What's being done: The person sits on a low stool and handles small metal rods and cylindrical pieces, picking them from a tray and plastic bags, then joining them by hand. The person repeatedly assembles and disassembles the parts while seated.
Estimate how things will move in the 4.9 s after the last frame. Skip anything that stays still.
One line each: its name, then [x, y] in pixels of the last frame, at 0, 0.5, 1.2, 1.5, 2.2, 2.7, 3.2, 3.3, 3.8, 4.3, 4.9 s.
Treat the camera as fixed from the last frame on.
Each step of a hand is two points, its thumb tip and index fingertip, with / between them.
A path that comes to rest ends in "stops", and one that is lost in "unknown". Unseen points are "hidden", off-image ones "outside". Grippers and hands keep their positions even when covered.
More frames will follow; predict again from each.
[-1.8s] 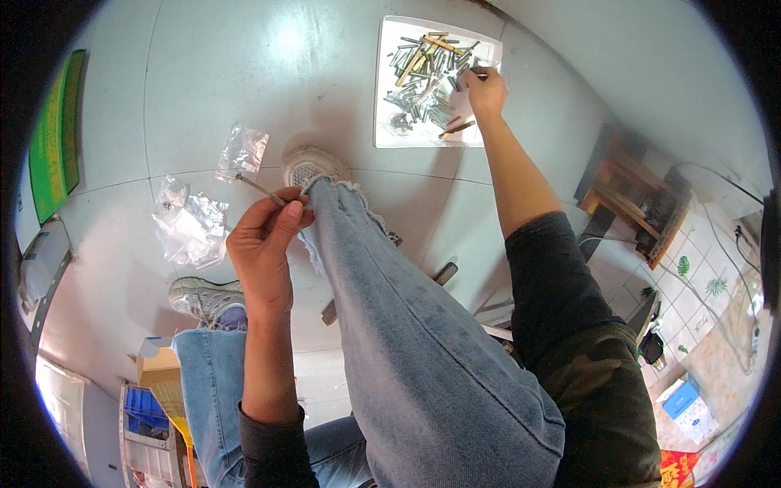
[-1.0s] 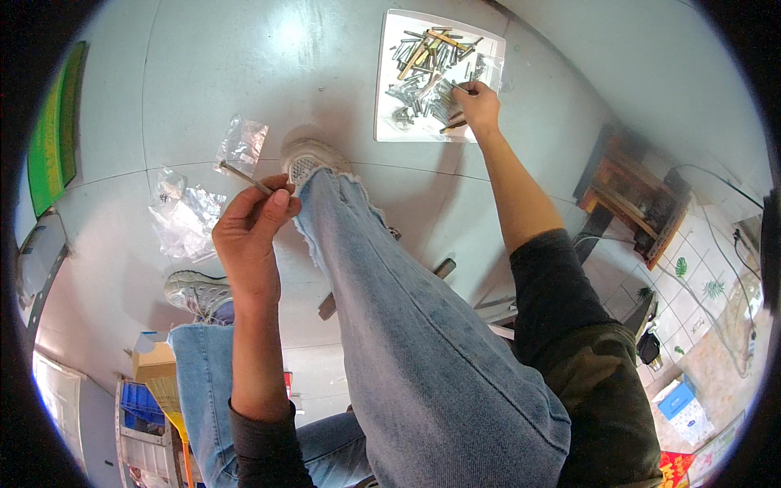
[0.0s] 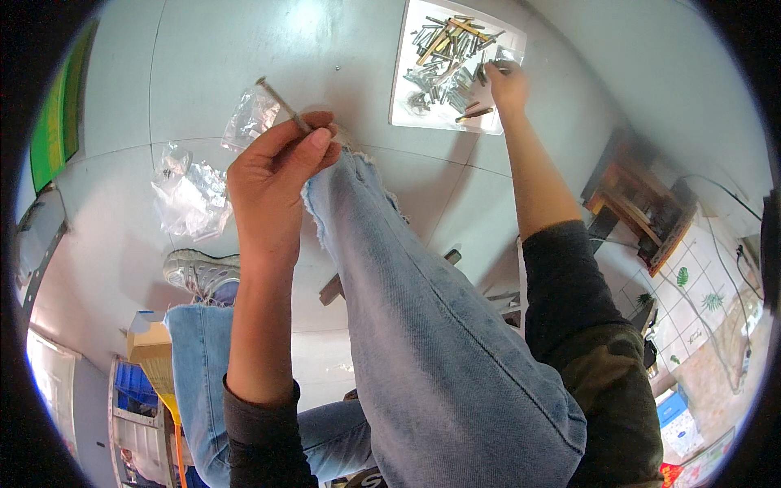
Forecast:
long metal bolt with sleeve: [287, 107] [350, 82] [386, 70] [375, 79] [163, 232] [166, 193] hidden hidden hidden hidden hidden
short metal cylindrical sleeve: [502, 67] [433, 64] [399, 96] [395, 106] [181, 224] [188, 186] hidden hidden hidden hidden hidden
thin metal screw: hidden hidden hidden hidden hidden [355, 62] [60, 371] hidden hidden hidden hidden
left hand: [319, 132]/[322, 119] [353, 111]/[374, 97] [387, 115]/[391, 101] [388, 120]/[395, 106] [181, 229]/[182, 219] [191, 193]/[192, 185] unknown
right hand: [485, 67]/[491, 67] [442, 66]/[429, 55] [398, 95]/[395, 77] [397, 92]/[389, 76] [347, 84]/[353, 72] [342, 66]/[348, 59] [72, 389]/[57, 360] unknown

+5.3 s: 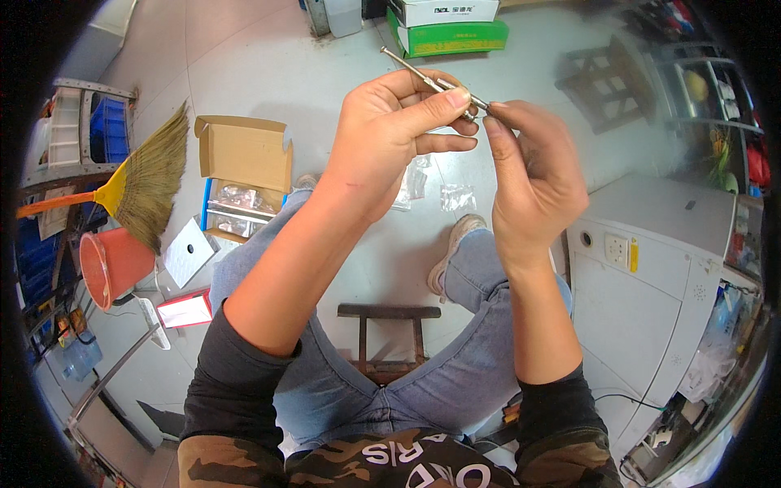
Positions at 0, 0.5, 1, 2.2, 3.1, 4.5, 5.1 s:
long metal bolt with sleeve: [426, 79] [428, 80] [432, 81] [434, 76] [439, 80] [460, 88] [466, 90]
short metal cylindrical sleeve: [461, 93] [467, 94] [471, 95] [471, 98] [477, 105] hidden hidden
thin metal screw: [500, 116] [517, 128] [516, 122] [499, 117] [501, 123] hidden hidden
left hand: [460, 91]/[463, 88] [464, 92]/[466, 86] [466, 95]/[470, 85] [477, 101]/[472, 85] [476, 106]/[474, 89] [481, 113]/[481, 109] [487, 116]/[486, 110]
right hand: [494, 122]/[497, 109] [497, 117]/[499, 103] [502, 114]/[501, 106] [500, 115]/[493, 115] [522, 108]/[483, 138] [516, 114]/[498, 130] [516, 113]/[499, 129]

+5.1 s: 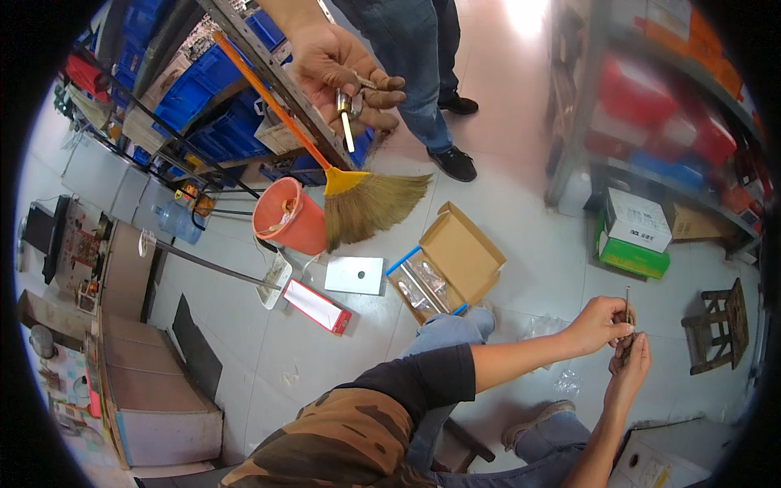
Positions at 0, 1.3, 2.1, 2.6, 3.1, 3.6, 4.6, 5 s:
long metal bolt with sleeve: [627, 307] [644, 315] [625, 306] [625, 306] [623, 303] [619, 307] [626, 323] [626, 328]
thin metal screw: hidden hidden [631, 338] [628, 348] [625, 356] [630, 356] [632, 340] [625, 340]
left hand: [629, 328]/[631, 324] [637, 328]/[636, 324] [630, 326]/[631, 322] [631, 324]/[630, 322] [627, 314]/[624, 322] [626, 320]/[622, 331] [618, 338]/[617, 337] [615, 335]/[616, 328]
right hand: [644, 331]/[630, 338] [651, 334]/[641, 334] [641, 333]/[628, 338] [632, 332]/[623, 339] [643, 341]/[637, 334] [646, 341]/[640, 325] [642, 340]/[645, 332] [635, 339]/[631, 354]

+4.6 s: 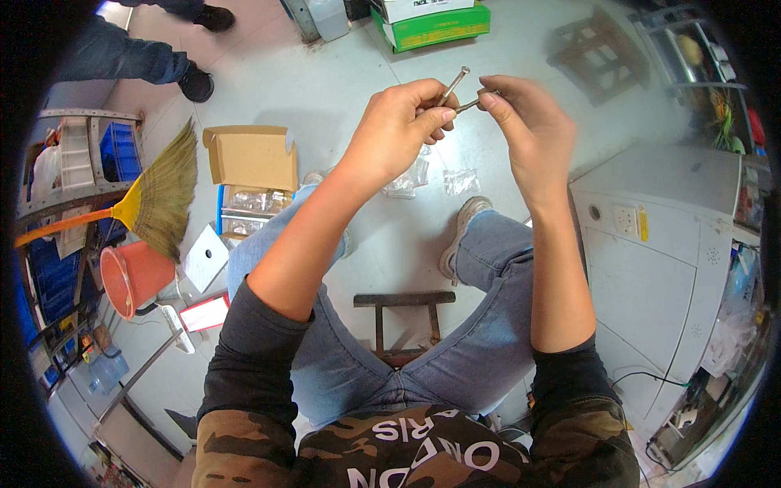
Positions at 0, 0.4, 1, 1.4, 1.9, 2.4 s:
long metal bolt with sleeve: [450, 89] [453, 94] [453, 108] [452, 97] [456, 104] [455, 107]
thin metal screw: [472, 104] [465, 109] [455, 115] [463, 107] [460, 112] [456, 112]
left hand: [451, 112]/[452, 111] [442, 112]/[439, 104] stops
right hand: [487, 96]/[485, 83] [478, 99]/[490, 120] [467, 113]/[472, 124] [471, 110]/[476, 113] stops

